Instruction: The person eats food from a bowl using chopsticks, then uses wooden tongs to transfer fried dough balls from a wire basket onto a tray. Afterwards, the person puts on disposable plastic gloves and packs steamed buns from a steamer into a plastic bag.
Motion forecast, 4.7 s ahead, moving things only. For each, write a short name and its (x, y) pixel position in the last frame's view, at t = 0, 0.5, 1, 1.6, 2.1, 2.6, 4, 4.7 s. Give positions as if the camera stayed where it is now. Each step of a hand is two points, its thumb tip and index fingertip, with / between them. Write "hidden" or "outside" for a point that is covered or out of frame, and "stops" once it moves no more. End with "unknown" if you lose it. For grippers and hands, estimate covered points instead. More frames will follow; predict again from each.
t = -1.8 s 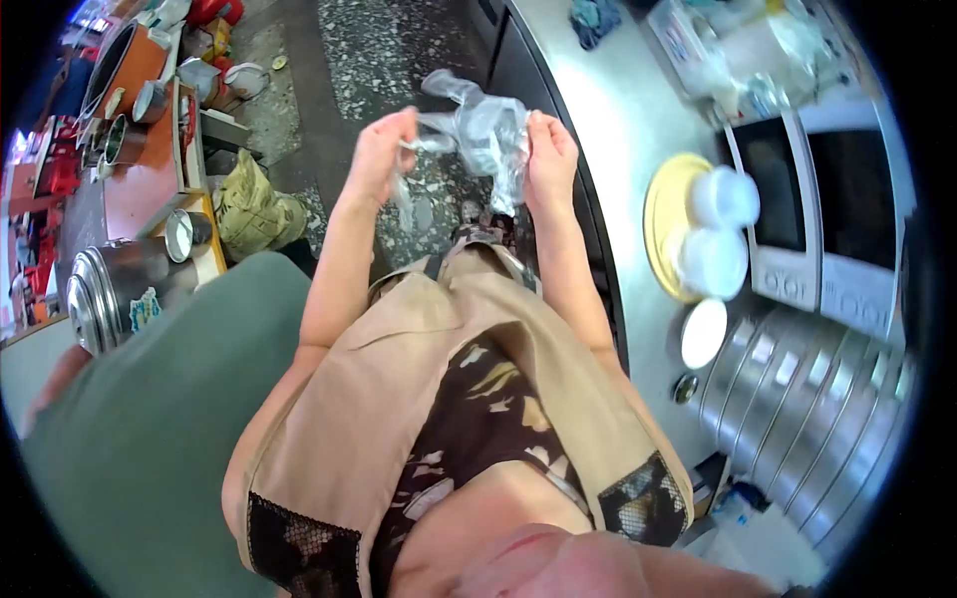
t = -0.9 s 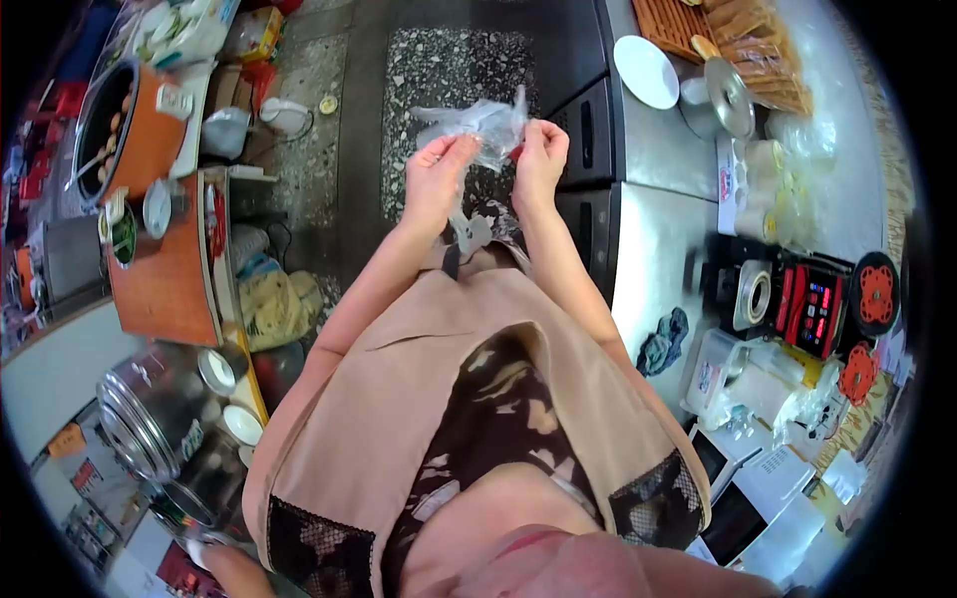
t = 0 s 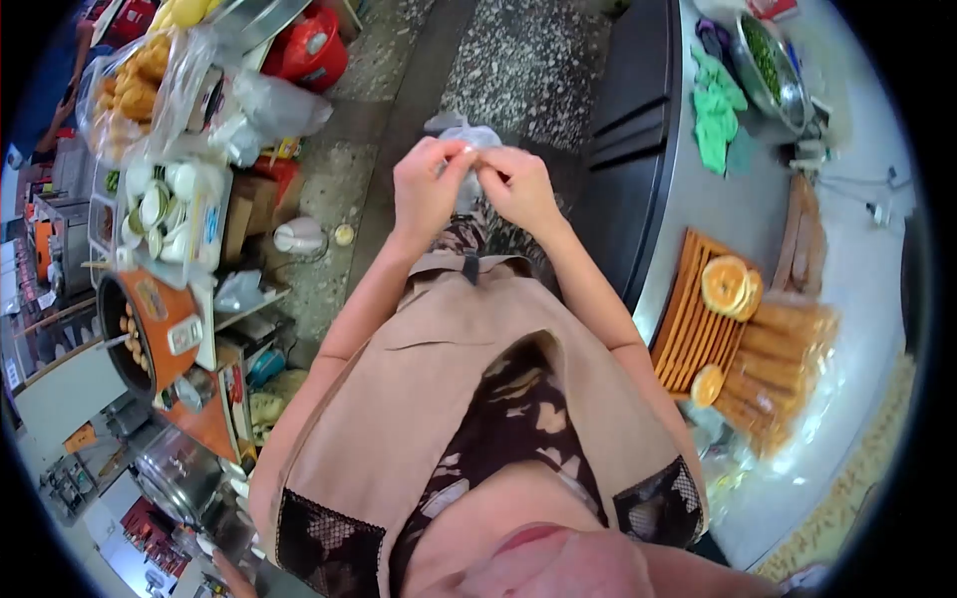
clear plastic glove: (468, 147) outside outside outside outside outside stops
left hand: (470, 155)/(464, 148) outside outside unknown
right hand: (482, 165)/(477, 164) outside outside unknown

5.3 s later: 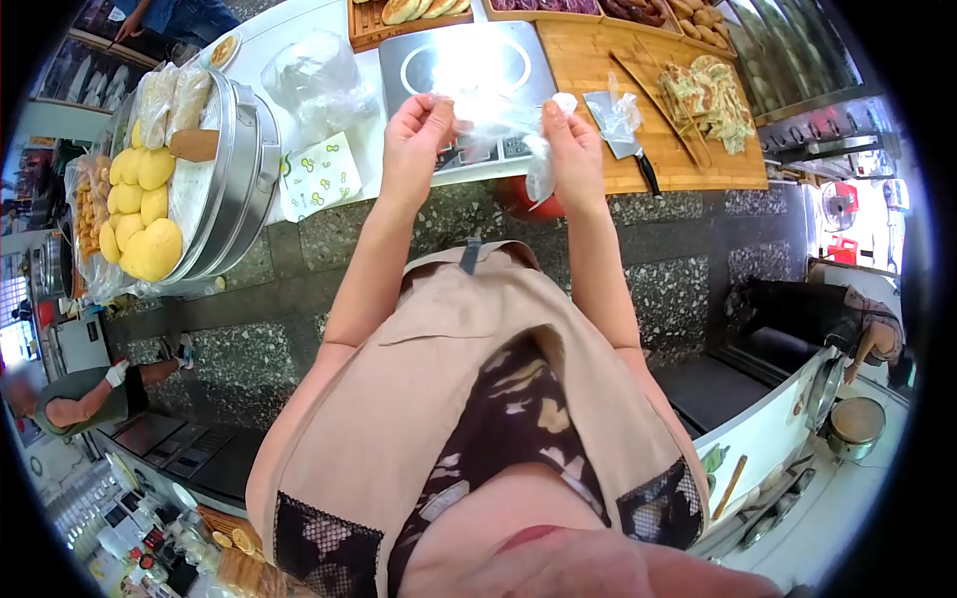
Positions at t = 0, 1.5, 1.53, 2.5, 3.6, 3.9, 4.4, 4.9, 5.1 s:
clear plastic glove: (496, 123) (508, 109) (511, 109) (556, 118) (569, 121) (581, 137) (621, 151) hidden hidden
clear plastic glove: hidden hidden hidden hidden hidden hidden hidden (535, 173) (527, 146)
left hand: (449, 102)/(449, 104) (489, 125)/(474, 109) (489, 124)/(478, 111) (529, 156)/(530, 152) (560, 169)/(553, 170) (583, 190)/(576, 187) (603, 252)/(594, 244) (536, 126)/(544, 111) (509, 121)/(517, 113)
right hand: (543, 109)/(534, 123) (534, 126)/(527, 132) (529, 129)/(524, 134) (558, 108)/(555, 97) (563, 107)/(573, 74) (587, 96)/(557, 84) (644, 109)/(620, 71) (569, 137)/(555, 147) (601, 123)/(594, 120)

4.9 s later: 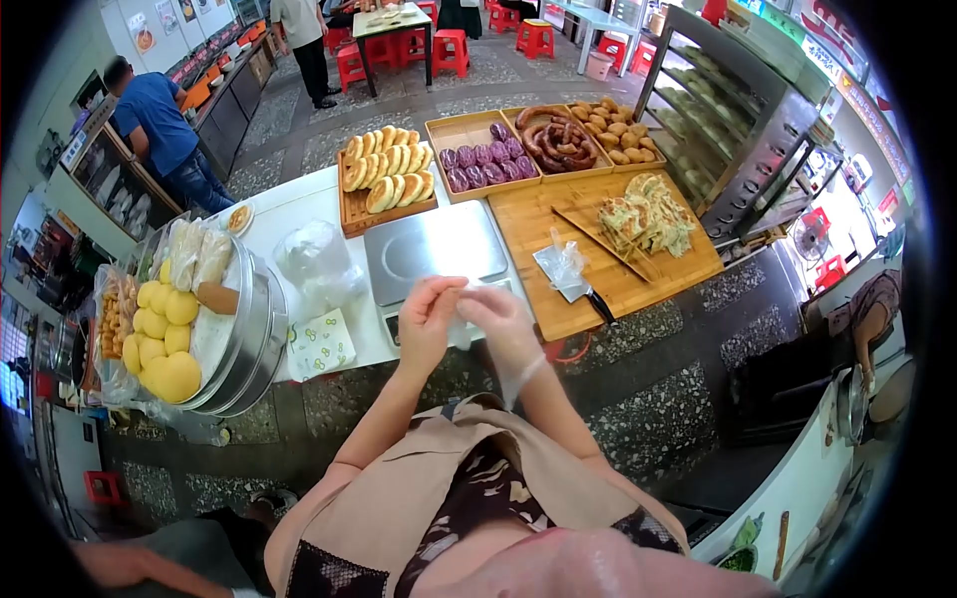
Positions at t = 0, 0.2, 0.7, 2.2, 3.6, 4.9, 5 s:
clear plastic glove: (459, 321) (454, 304) (456, 304) (493, 267) (468, 308) stops
left hand: (453, 289)/(459, 277) (438, 289)/(445, 282) (434, 281)/(433, 282) (406, 268)/(406, 264) (470, 317)/(472, 319) (455, 306)/(455, 302) (444, 300)/(446, 299)
right hand: (478, 291)/(472, 301) (504, 275)/(500, 275) (480, 281)/(490, 300) (517, 256)/(518, 264) (473, 317)/(475, 315) (476, 307)/(474, 306) (481, 306)/(477, 305)

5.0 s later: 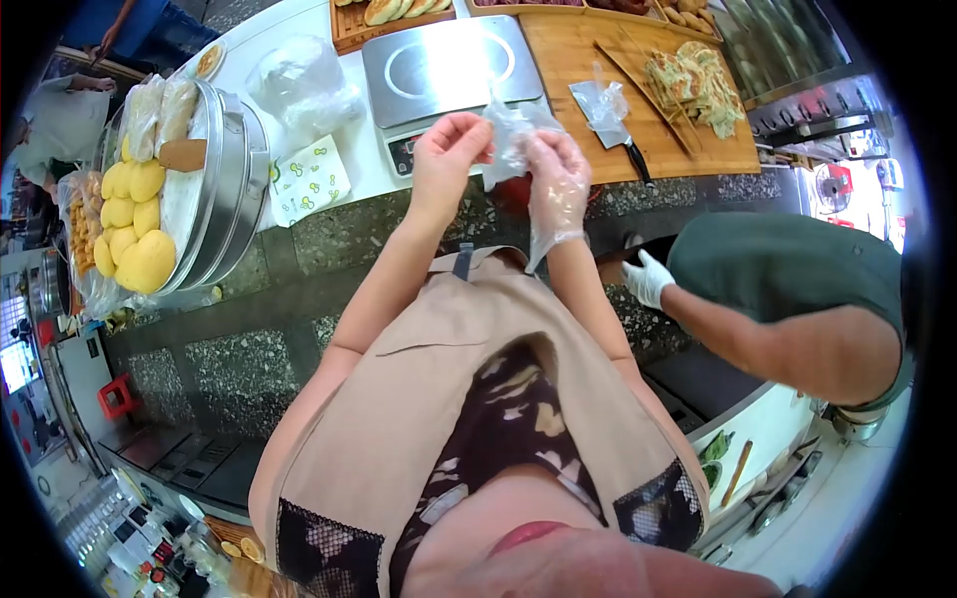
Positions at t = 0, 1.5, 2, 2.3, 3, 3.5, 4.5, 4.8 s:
clear plastic glove: (513, 135) (434, 106) (450, 122) (453, 131) (436, 170) (437, 145) (449, 120) hidden
left hand: (484, 127)/(485, 125) (416, 118)/(408, 122) (418, 146)/(417, 136) (424, 167)/(441, 144) (441, 186)/(447, 157) (446, 122)/(456, 112) (481, 76)/(482, 68) (442, 184)/(445, 188)
right hand: (530, 140)/(525, 137) (464, 107)/(463, 105) (471, 119)/(479, 121) (471, 131)/(473, 132) (443, 155)/(446, 152) (452, 154)/(454, 149) (457, 196)/(453, 188) (602, 111)/(626, 95)

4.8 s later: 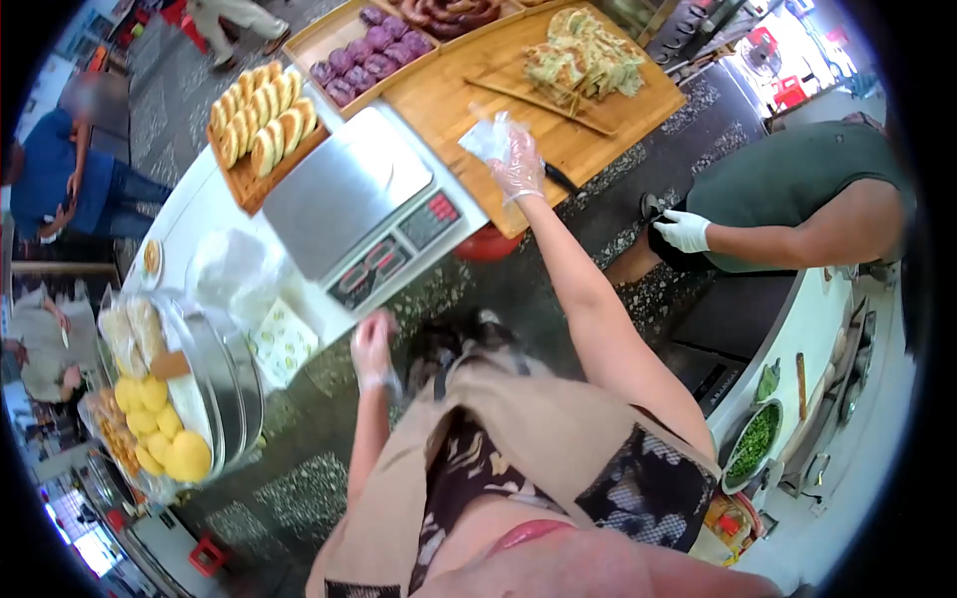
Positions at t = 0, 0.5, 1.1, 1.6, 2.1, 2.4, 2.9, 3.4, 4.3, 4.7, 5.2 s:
clear plastic glove: (495, 136) (451, 307) (573, 434) (613, 432) (613, 418) stops
left hand: (381, 317)/(387, 317) (486, 359)/(468, 316) (601, 523)/(634, 509) (608, 479)/(626, 459) (624, 348)/(635, 340) (660, 387)/(673, 381) (624, 493)/(634, 487) (614, 507)/(623, 504) (615, 515)/(622, 513) (618, 509)/(630, 502) (623, 486)/(633, 478)
right hand: (494, 159)/(508, 129) (500, 334)/(499, 335) (627, 502)/(624, 494) (664, 475)/(656, 479) (653, 464)/(644, 469) (610, 509)/(601, 508) (584, 590)/outside outside outside stops

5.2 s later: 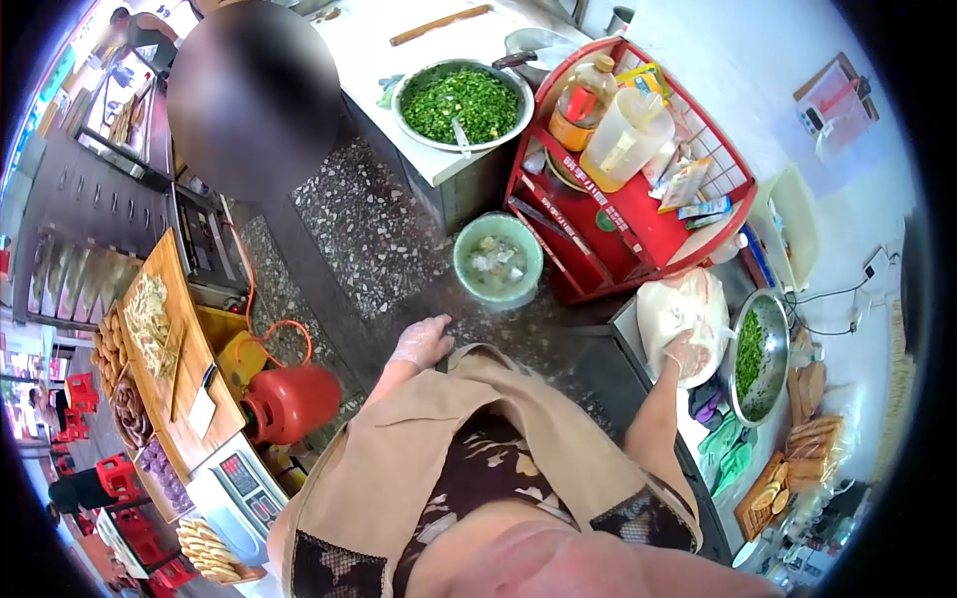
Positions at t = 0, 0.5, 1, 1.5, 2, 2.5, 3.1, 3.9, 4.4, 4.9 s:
long wooden tongs: (175, 371) (175, 371) (175, 371) (175, 371) (175, 371) (175, 371) (175, 371) (173, 253) (169, 278) (171, 322)
left hand: (449, 339)/(447, 320) (437, 333)/(435, 315) (366, 323)/(363, 306) (314, 288)/(331, 301) (265, 199)/(272, 213) (207, 256)/(213, 267) (192, 401)/(200, 407) (152, 342)/(135, 342) (146, 359)/(137, 349) (200, 380)/(190, 378)
right hand: (691, 330)/(709, 350) (681, 327)/(689, 347) (467, 279)/(485, 271) (263, 281)/(280, 222) (251, 189)/(253, 193) (217, 254)/(222, 255) (173, 343)/(155, 332) (196, 236)/(193, 227) (188, 259)/(184, 252) (183, 297)/(177, 291)

